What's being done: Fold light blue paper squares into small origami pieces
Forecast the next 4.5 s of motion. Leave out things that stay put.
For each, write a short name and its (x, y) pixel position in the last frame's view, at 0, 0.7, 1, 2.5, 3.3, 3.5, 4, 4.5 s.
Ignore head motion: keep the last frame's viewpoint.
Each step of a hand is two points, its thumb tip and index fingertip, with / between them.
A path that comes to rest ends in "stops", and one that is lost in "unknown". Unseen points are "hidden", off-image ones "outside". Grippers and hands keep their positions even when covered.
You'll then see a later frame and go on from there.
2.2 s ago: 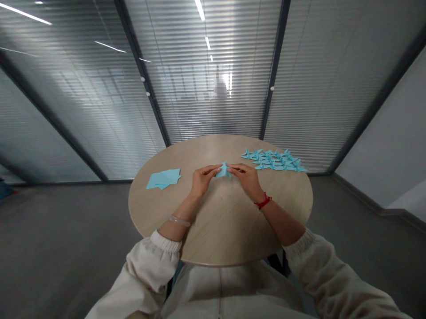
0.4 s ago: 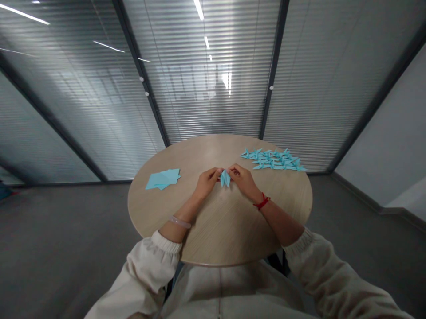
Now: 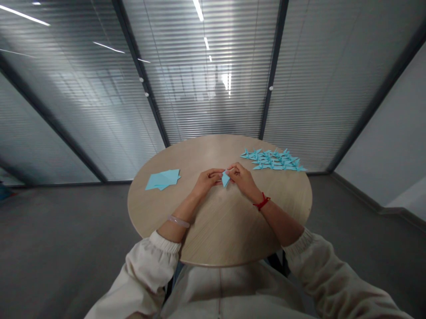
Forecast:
light blue folded paper: (226, 179) (224, 175) (226, 172) (227, 178) (228, 187) (227, 180) stops
left hand: (224, 175)/(225, 172) (225, 179)/(223, 170) (227, 181)/(224, 166) (222, 173)/(223, 173) (224, 181)/(223, 181) (223, 174)/(222, 172) (223, 173)/(222, 169) (222, 174)/(221, 173)
right hand: (227, 172)/(228, 171) (225, 176)/(227, 172) (228, 172)/(230, 171) (228, 176)/(222, 178) (226, 185)/(223, 187) (224, 178)/(222, 180) stops

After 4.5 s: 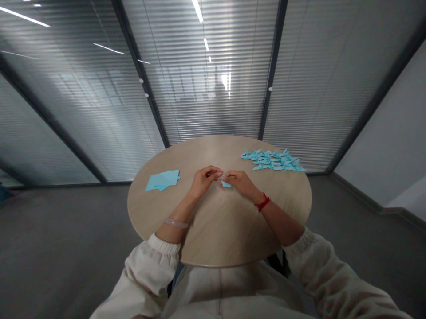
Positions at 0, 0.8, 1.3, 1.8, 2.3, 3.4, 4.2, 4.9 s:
light blue folded paper: (225, 183) (223, 182) (223, 182) (224, 181) (224, 177) (224, 170) (225, 171) (223, 174)
left hand: (222, 174)/(221, 173) (220, 175)/(217, 169) (222, 175)/(219, 171) (222, 175)/(219, 170) (221, 172)/(218, 170) (226, 179)/(224, 182) (226, 180)/(226, 184) (227, 177)/(222, 181)
right hand: (222, 178)/(221, 183) (223, 179)/(223, 185) (223, 179)/(224, 186) (222, 179)/(223, 186) (219, 183)/(219, 184) (229, 171)/(229, 174) (228, 171)/(230, 178) (227, 173)/(229, 180)

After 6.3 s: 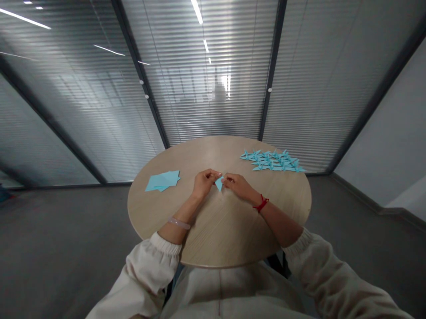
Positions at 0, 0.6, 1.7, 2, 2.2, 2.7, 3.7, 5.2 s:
right hand: (221, 181)/(223, 187) (218, 186)/(220, 193) (220, 187)/(219, 183) (222, 183)/(221, 186) (221, 181)/(222, 185) (223, 176)/(222, 180) (229, 170)/(227, 174) (221, 178)/(223, 182)

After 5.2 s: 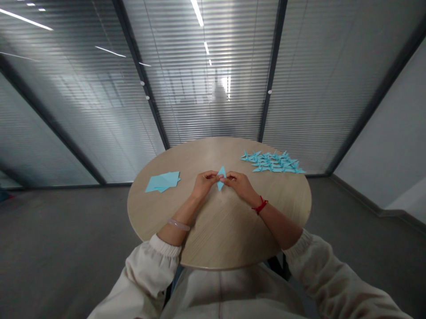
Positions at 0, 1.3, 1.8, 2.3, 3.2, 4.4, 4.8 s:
left hand: (223, 177)/(223, 176) (221, 174)/(219, 172) (221, 174)/(218, 172) (220, 174)/(216, 174) (222, 174)/(224, 179) (225, 177)/(225, 183) (227, 180)/(226, 187)
right hand: (221, 179)/(223, 183) (224, 179)/(223, 183) (224, 178)/(222, 182) (224, 177)/(224, 181) (221, 185)/(220, 177) (228, 173)/(226, 177) (229, 173)/(227, 176)

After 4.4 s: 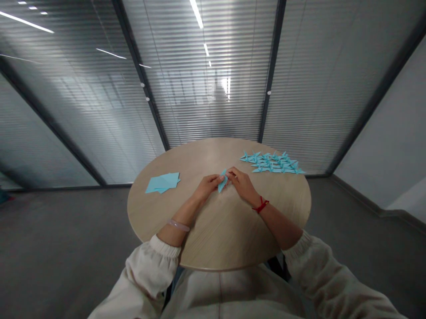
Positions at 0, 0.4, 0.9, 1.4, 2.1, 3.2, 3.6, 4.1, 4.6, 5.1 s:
left hand: (224, 178)/(225, 184) (227, 181)/(225, 188) (223, 176)/(221, 178) (224, 177)/(222, 179) (222, 175)/(222, 179) (222, 175)/(221, 176) (224, 179)/(219, 175) stops

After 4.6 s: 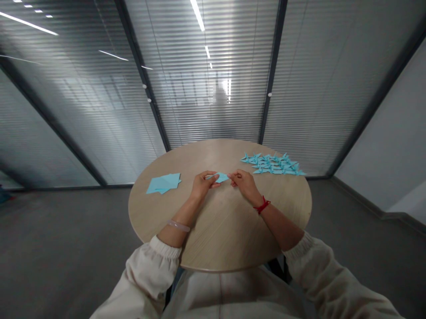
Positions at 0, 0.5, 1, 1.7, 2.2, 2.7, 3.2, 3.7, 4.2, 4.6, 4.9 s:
right hand: (228, 174)/(231, 180) (230, 172)/(231, 179) (230, 173)/(230, 176) (223, 184)/(222, 181) (224, 182)/(223, 182) (225, 179)/(226, 179) (225, 178)/(226, 179) (227, 178)/(227, 179) (227, 178)/(228, 179) (227, 177)/(230, 174) (227, 178)/(235, 168)

